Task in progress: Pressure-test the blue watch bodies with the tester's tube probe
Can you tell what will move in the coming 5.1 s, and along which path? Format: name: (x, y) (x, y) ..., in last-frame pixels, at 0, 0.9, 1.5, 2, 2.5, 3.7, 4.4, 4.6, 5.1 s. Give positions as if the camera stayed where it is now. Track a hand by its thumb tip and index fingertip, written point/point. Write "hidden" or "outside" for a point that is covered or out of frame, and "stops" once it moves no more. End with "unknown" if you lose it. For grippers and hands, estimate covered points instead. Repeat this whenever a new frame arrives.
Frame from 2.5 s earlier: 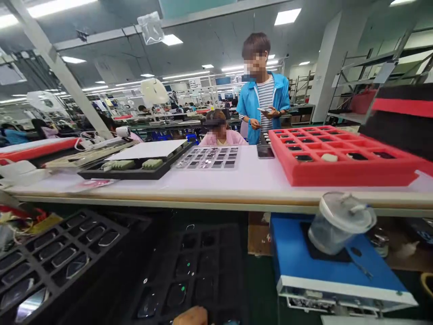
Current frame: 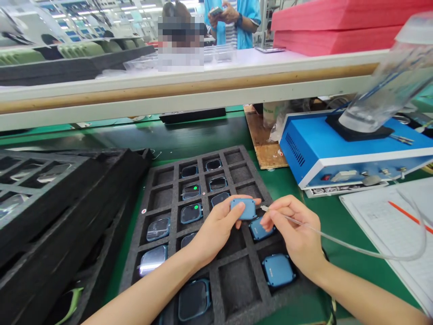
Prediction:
clear tube probe: (369, 253) (378, 262) (366, 253) (372, 255) (384, 259) (384, 260) stops
blue watch body: (243, 209) (245, 212) (250, 212) (251, 212) (252, 217) stops
left hand: (248, 202)/(253, 201) (242, 208)/(256, 196) (250, 215)/(259, 196) (252, 219)/(261, 198) (254, 226)/(257, 208) stops
right hand: (270, 210)/(271, 216) (269, 220)/(270, 224) (265, 217)/(266, 221) (267, 218)/(268, 221) (266, 221)/(269, 222) stops

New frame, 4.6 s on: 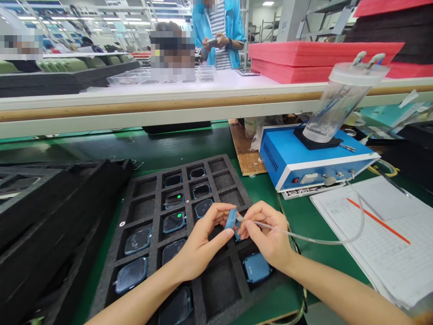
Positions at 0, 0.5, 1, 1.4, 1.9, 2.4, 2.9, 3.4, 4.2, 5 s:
clear tube probe: (329, 242) (330, 242) (330, 239) (333, 240) (340, 267) (350, 258) (340, 262) (345, 260) (321, 238) (328, 241)
blue watch body: (231, 219) (231, 219) (230, 219) (230, 219) (218, 208) (261, 189) (263, 200) stops
blue watch body: (204, 208) (204, 208) (204, 208) (204, 208) (204, 208) (204, 208) (204, 208) (206, 205) (222, 213) (209, 201)
left hand: (233, 227)/(237, 212) (233, 226)/(237, 211) (233, 226)/(236, 211) (233, 225)/(236, 211) (217, 203)/(228, 201) (264, 186)/(263, 184) (219, 187)/(220, 189) (211, 214)/(212, 199) (225, 223)/(225, 203) (215, 202)/(216, 201)
right hand: (245, 221)/(248, 224) (245, 221)/(247, 223) (245, 222)/(247, 223) (243, 223)/(247, 222) (251, 248)/(252, 259) (253, 256)/(251, 260) (250, 256)/(247, 262) (248, 243)/(248, 251) (243, 225)/(245, 230) (248, 217)/(249, 220)

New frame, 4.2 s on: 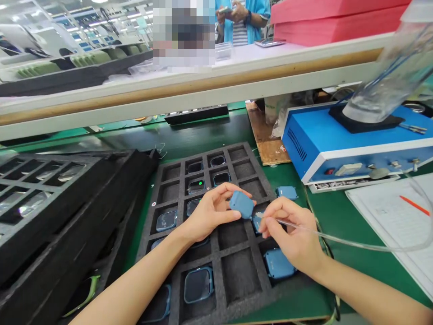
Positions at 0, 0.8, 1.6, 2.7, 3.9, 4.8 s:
clear tube probe: (372, 246) (383, 252) (369, 250) (379, 247) stops
blue watch body: (242, 204) (228, 190) (250, 210) stops
left hand: (245, 215)/(245, 194) (234, 192)/(236, 190) (252, 217)/(260, 196) stops
right hand: (265, 218)/(267, 223) (271, 210)/(273, 214) (266, 214)/(266, 218) (265, 217)/(266, 218) stops

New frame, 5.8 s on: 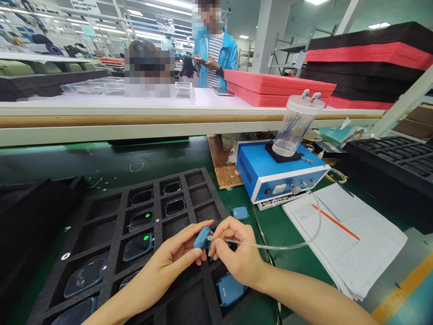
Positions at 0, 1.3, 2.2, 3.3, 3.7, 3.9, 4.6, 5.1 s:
clear tube probe: (292, 246) (293, 247) (292, 247) (292, 246) (292, 246) (292, 246) (303, 257) (309, 259)
blue watch body: (202, 238) (201, 239) (201, 238) (201, 239) (201, 238) (201, 238) (198, 237) (235, 197)
left hand: (203, 247)/(213, 223) (203, 246)/(213, 221) (204, 246)/(214, 222) (203, 247)/(213, 221) (203, 246)/(213, 223) (202, 246)/(213, 222) (197, 238)/(208, 219) (237, 193)/(236, 190)
right hand: (215, 243)/(216, 242) (215, 243)/(216, 242) (215, 243)/(217, 243) (214, 243)/(216, 243) (215, 243)/(216, 243) (216, 243)/(216, 242) (219, 254)/(217, 258) (221, 272)/(217, 277)

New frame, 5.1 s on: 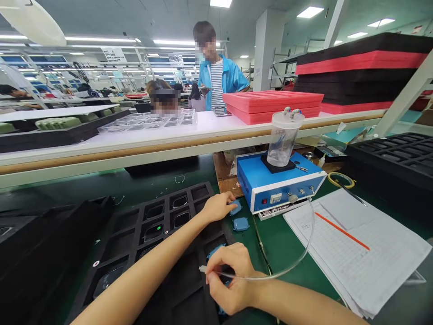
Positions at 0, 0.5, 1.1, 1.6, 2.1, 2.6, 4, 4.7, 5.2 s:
clear tube probe: (294, 265) (287, 265) (288, 263) (284, 261) (278, 257) (280, 256) (278, 261) (274, 257) (274, 255)
blue watch body: (181, 219) (182, 218) (182, 216) (198, 246) (192, 236) (186, 230) (196, 239) (197, 242) (199, 243)
left hand: (236, 204)/(236, 200) (208, 199)/(211, 200) (181, 223)/(189, 210) (197, 255)/(207, 228) (198, 244)/(197, 226) (187, 226)/(192, 213) (201, 248)/(207, 225) (202, 254)/(210, 228) (203, 256)/(210, 229)
right hand: (214, 275)/(210, 280) (210, 275)/(208, 281) (212, 266)/(210, 271) (216, 254)/(214, 257) (215, 249)/(214, 253) (214, 250)/(213, 253) (213, 252)/(212, 255) (214, 245)/(214, 249) (214, 246)/(214, 249)

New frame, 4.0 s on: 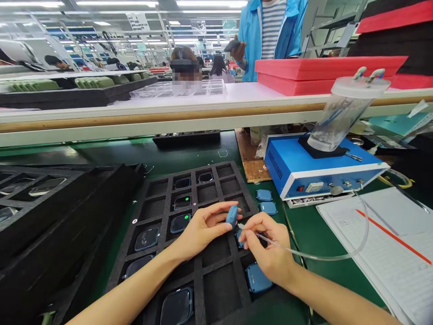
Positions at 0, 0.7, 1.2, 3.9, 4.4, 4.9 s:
blue watch body: (232, 216) (232, 217) (232, 218) (214, 179) (154, 201) (172, 207)
left hand: (234, 225)/(238, 204) (235, 231)/(242, 207) (236, 233)/(242, 208) (226, 173)/(228, 175) (194, 184)/(198, 187) (197, 182)/(205, 184)

